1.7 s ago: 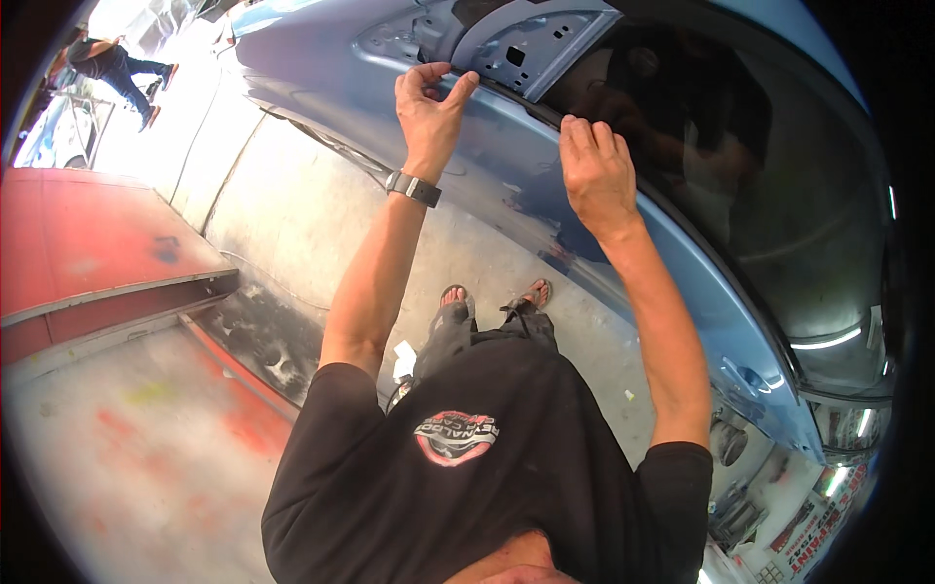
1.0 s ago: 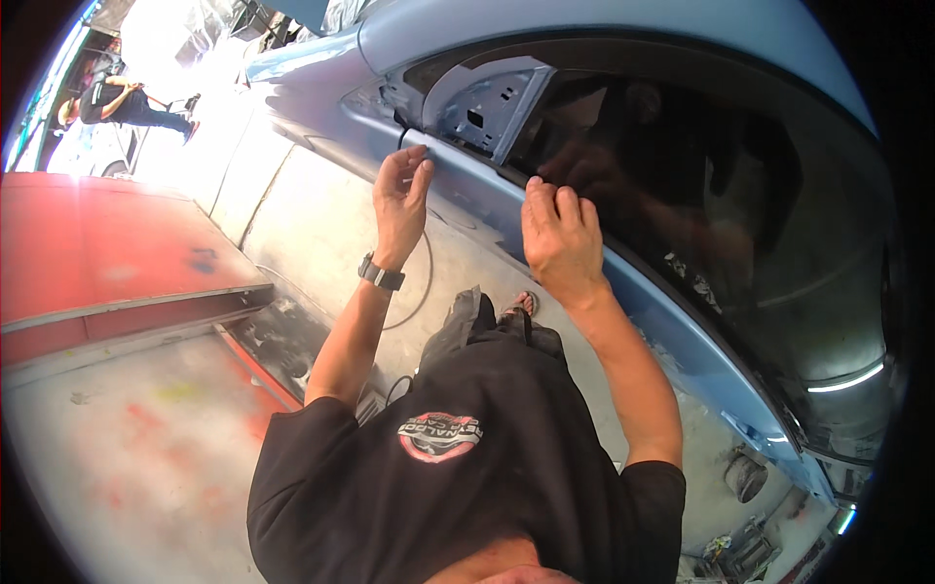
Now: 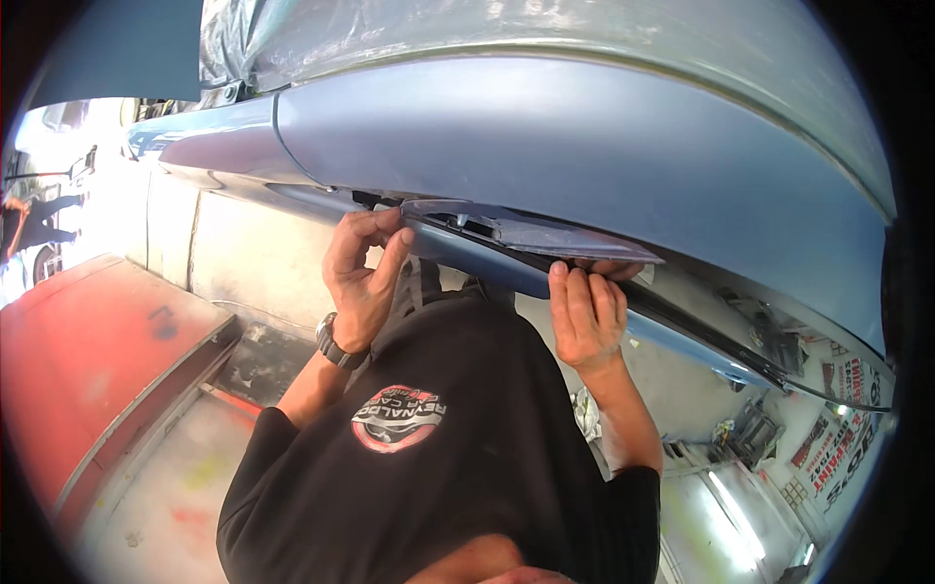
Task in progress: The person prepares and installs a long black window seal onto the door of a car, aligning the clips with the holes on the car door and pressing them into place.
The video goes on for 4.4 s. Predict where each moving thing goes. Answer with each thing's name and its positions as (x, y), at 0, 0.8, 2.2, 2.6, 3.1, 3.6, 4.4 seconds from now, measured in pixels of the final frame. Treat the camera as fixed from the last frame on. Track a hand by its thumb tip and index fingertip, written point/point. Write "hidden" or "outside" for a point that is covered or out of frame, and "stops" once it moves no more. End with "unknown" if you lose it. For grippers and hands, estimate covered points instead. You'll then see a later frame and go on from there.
long black window seal: (643, 301) (647, 301) (644, 306) (645, 302) (643, 302) (646, 304) (653, 324)
left hand: (409, 233)/(393, 220) (421, 249)/(402, 227) (420, 235)/(404, 227) (419, 232)/(402, 228) (417, 227)/(398, 230) (418, 225)/(403, 226) (417, 206)/(415, 203)
right hand: (564, 284)/(561, 265) (567, 282)/(569, 274) (567, 292)/(573, 285) (568, 281)/(569, 275) (567, 278)/(563, 274) (568, 276)/(569, 271) (566, 262)/(573, 253)

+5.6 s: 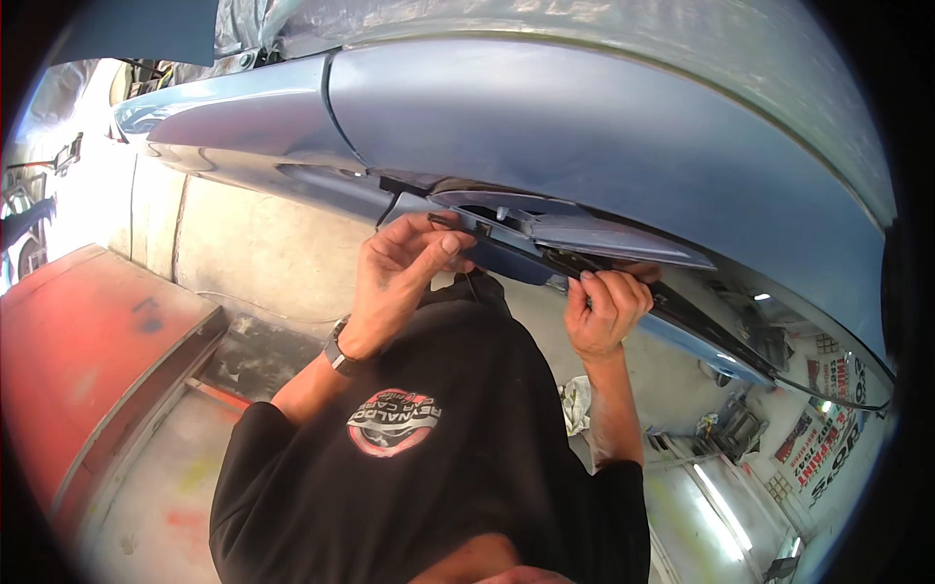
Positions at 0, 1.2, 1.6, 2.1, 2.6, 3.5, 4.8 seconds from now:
long black window seal: (665, 301) (667, 305) (667, 303) (665, 302) (664, 313) (663, 306) (610, 361)
left hand: (454, 239)/(457, 225) (424, 213)/(465, 238) (406, 203)/(494, 239) (406, 202)/(497, 240) (410, 197)/(492, 240) (442, 207)/(450, 220) (498, 268)/(480, 220)
right hand: (571, 276)/(587, 274) (568, 280)/(579, 280) (565, 282)/(582, 282) (568, 283)/(584, 281) (572, 273)/(588, 267) (572, 266)/(584, 259) (578, 244)/(574, 242)

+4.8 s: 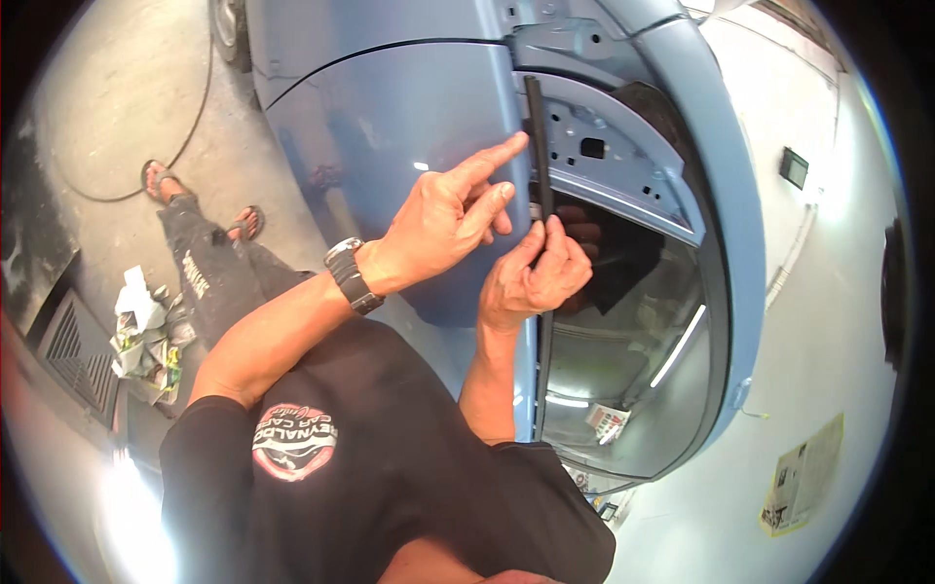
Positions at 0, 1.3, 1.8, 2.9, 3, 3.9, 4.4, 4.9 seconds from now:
long black window seal: (545, 333) (556, 320) (529, 322) (538, 296) (540, 292) (539, 292) (537, 295) (557, 324)
small dark seal clip: hidden (536, 152) (563, 131) (591, 141) (592, 138) (578, 138) (566, 131) hidden
left hand: (510, 189)/(521, 145) (225, 305)/(208, 290) (231, 342)/(204, 324) (233, 343)/(204, 335) (232, 342)/(203, 335) (228, 335)/(202, 330) (224, 341)/(199, 330) (191, 322)/(177, 311)
right hand: (542, 226)/(556, 219) (551, 240)/(565, 232) (561, 232)/(569, 226) (569, 237)/(577, 232) (569, 235)/(579, 230) (564, 234)/(573, 226) (559, 230)/(569, 221) (536, 222)/(555, 217)

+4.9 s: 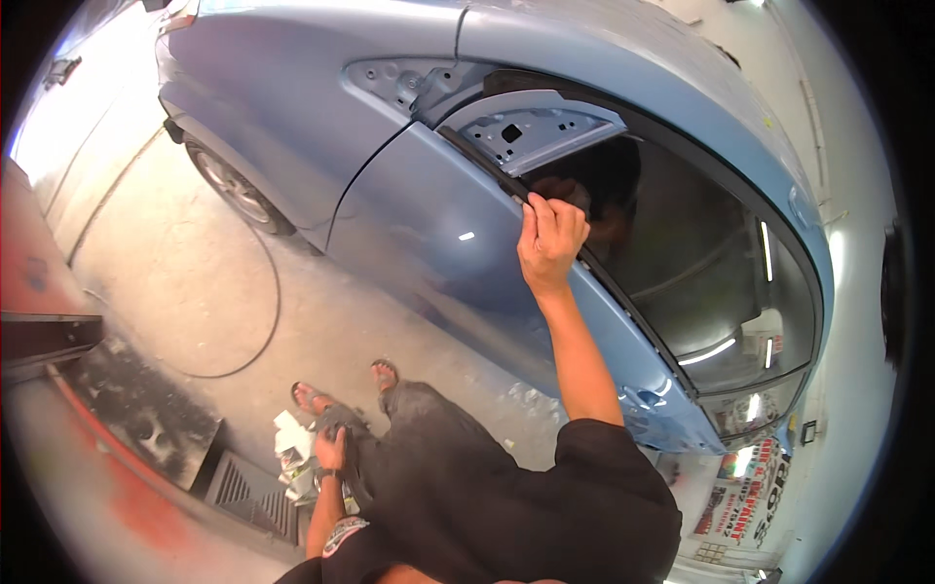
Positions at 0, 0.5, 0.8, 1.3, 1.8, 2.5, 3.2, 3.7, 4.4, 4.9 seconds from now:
long black window seal: (596, 270) (593, 271) (586, 268) (581, 256) (588, 256) (614, 307) (617, 304) (622, 320) (612, 436) (538, 407)
left hand: (343, 431)/(328, 428) (383, 263)/(369, 249) (446, 184)/(436, 178) (426, 144)/(424, 150) (440, 136)/(431, 159) (387, 135)/(378, 146) (399, 120)/(392, 135) (354, 123)/(353, 140) (352, 230)/(352, 229) (309, 312)/(316, 300)
right hand: (529, 208)/(534, 195) (516, 208)/(521, 194) (516, 219)/(520, 198) (515, 223)/(520, 202) (519, 227)/(524, 203) (629, 317)/(609, 325) (640, 308)/(627, 313) (645, 320)/(632, 331) (609, 436)/(607, 424) (558, 429)/(559, 418)

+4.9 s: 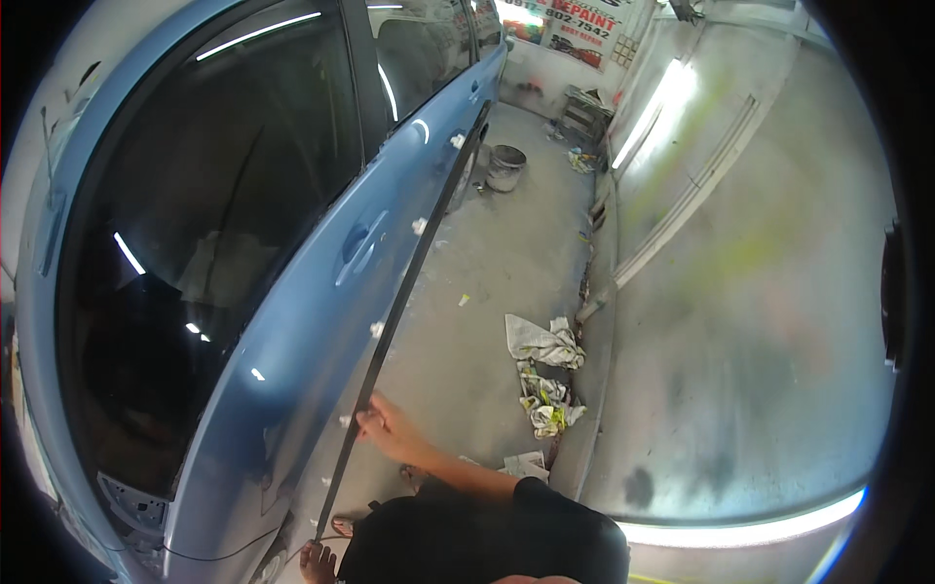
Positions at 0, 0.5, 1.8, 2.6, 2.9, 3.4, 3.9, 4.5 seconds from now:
long black window seal: (377, 365) (349, 373) (388, 363) (437, 384) (441, 389) (457, 386) (482, 332) (450, 341)
small dark seal clip: hidden hidden hidden (340, 519) (335, 524) (359, 542) (337, 531) (314, 519)
left hand: (320, 553)/(316, 541) (326, 546)/(326, 542) (330, 546)/(336, 545) (340, 533)/(322, 522) (360, 541)/(336, 519) (384, 545)/(372, 534) (329, 540)/(338, 529) (323, 514)/(313, 497)
right hand: (359, 415)/(354, 404) (345, 463)/(339, 453) (369, 402)/(380, 407) (507, 275)/(493, 286) (510, 275)/(497, 286) (509, 277)/(500, 291) (513, 278)/(506, 286) (483, 300)/(477, 312)

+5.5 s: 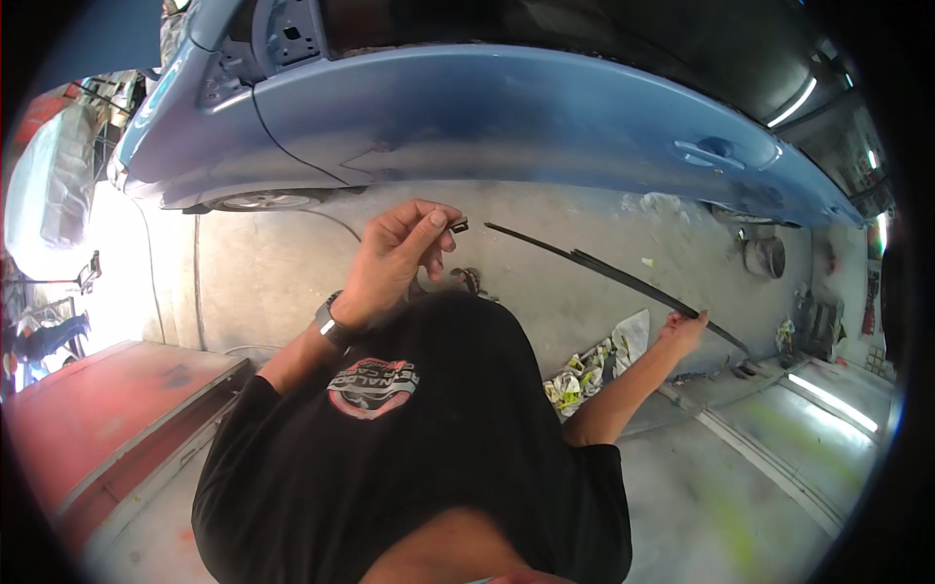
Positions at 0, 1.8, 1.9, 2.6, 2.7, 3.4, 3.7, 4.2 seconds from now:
long black window seal: (650, 292) (606, 288) (606, 288) (609, 281) (607, 279) (592, 269) (588, 258) (574, 240)
small dark seal clip: (459, 225) (290, 69) (290, 69) (290, 69) (290, 69) (290, 69) (290, 69) hidden
left hand: (439, 217)/(457, 214) (278, 75)/(272, 77) (278, 75)/(271, 77) (282, 73)/(278, 78) (281, 75)/(276, 80) (278, 74)/(277, 80) (272, 76)/(273, 81) (330, 105)/(338, 92)
right hand: (708, 313)/(693, 312) (664, 281)/(651, 283) (663, 281)/(651, 283) (667, 272)/(650, 275) (666, 271)/(651, 274) (662, 266)/(652, 268) (664, 262)/(653, 266) (629, 248)/(627, 253)

